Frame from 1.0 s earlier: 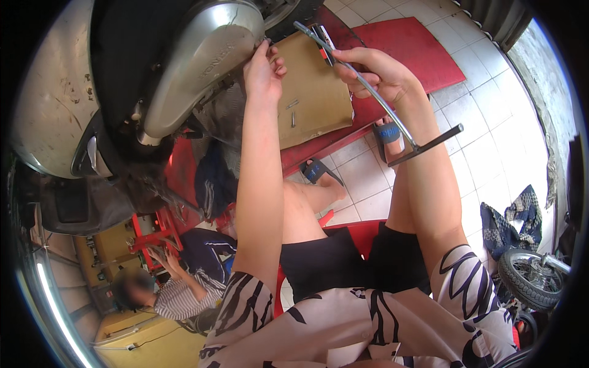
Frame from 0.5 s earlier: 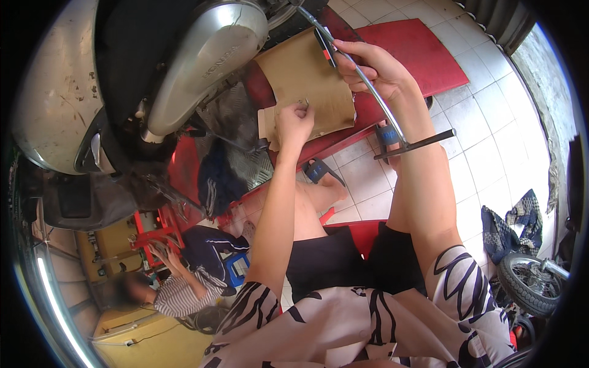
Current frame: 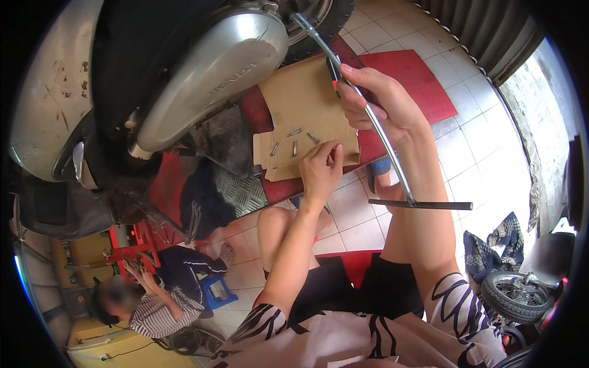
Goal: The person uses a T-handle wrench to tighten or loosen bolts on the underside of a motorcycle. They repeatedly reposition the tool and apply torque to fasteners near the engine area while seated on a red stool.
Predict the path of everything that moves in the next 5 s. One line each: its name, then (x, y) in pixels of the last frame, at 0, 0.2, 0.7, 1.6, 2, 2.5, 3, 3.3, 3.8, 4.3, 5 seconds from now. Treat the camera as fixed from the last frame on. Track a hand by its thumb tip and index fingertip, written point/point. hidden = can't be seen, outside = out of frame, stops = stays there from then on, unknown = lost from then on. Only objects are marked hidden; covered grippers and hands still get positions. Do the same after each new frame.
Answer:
metal T-handle wrench: (370, 112) (346, 100) (336, 97) (359, 91) (349, 81) (358, 73) (348, 76) (335, 80) (323, 93) (352, 93) (356, 90)
left hand: (338, 146)/(337, 146) (345, 145)/(344, 144) (341, 149)/(341, 149) (325, 153)/(348, 160) (381, 149)/(386, 193) (381, 161)/(370, 187) (358, 135)/(395, 134) (377, 143)/(404, 141) (343, 129)/(372, 130) (375, 117)/(399, 112) (369, 108)/(389, 102)
right hand: (346, 64)/(363, 102) (326, 54)/(345, 94) (316, 52)/(338, 94) (315, 33)/(333, 63) (357, 41)/(328, 61) (416, 127)/(392, 93) (402, 125)/(366, 100) (380, 165)/(373, 97) (351, 193)/(329, 118) (372, 251)/(362, 202) (378, 240)/(397, 190)

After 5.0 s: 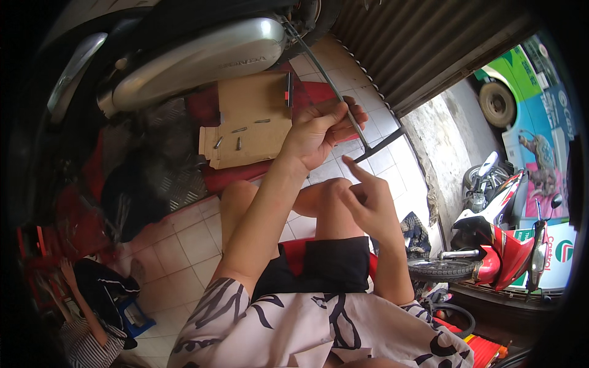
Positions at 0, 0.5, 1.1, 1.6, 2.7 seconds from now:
metal T-handle wrench: (337, 94) (333, 96) (327, 95) hidden (323, 96)
left hand: (341, 105)/(352, 104) (335, 104)/(346, 101) (329, 100)/(341, 99) unknown
right hand: (345, 188)/(350, 158) (352, 187)/(359, 154) (360, 192)/(372, 143) (324, 221)/(319, 177) (339, 198)/(353, 150)

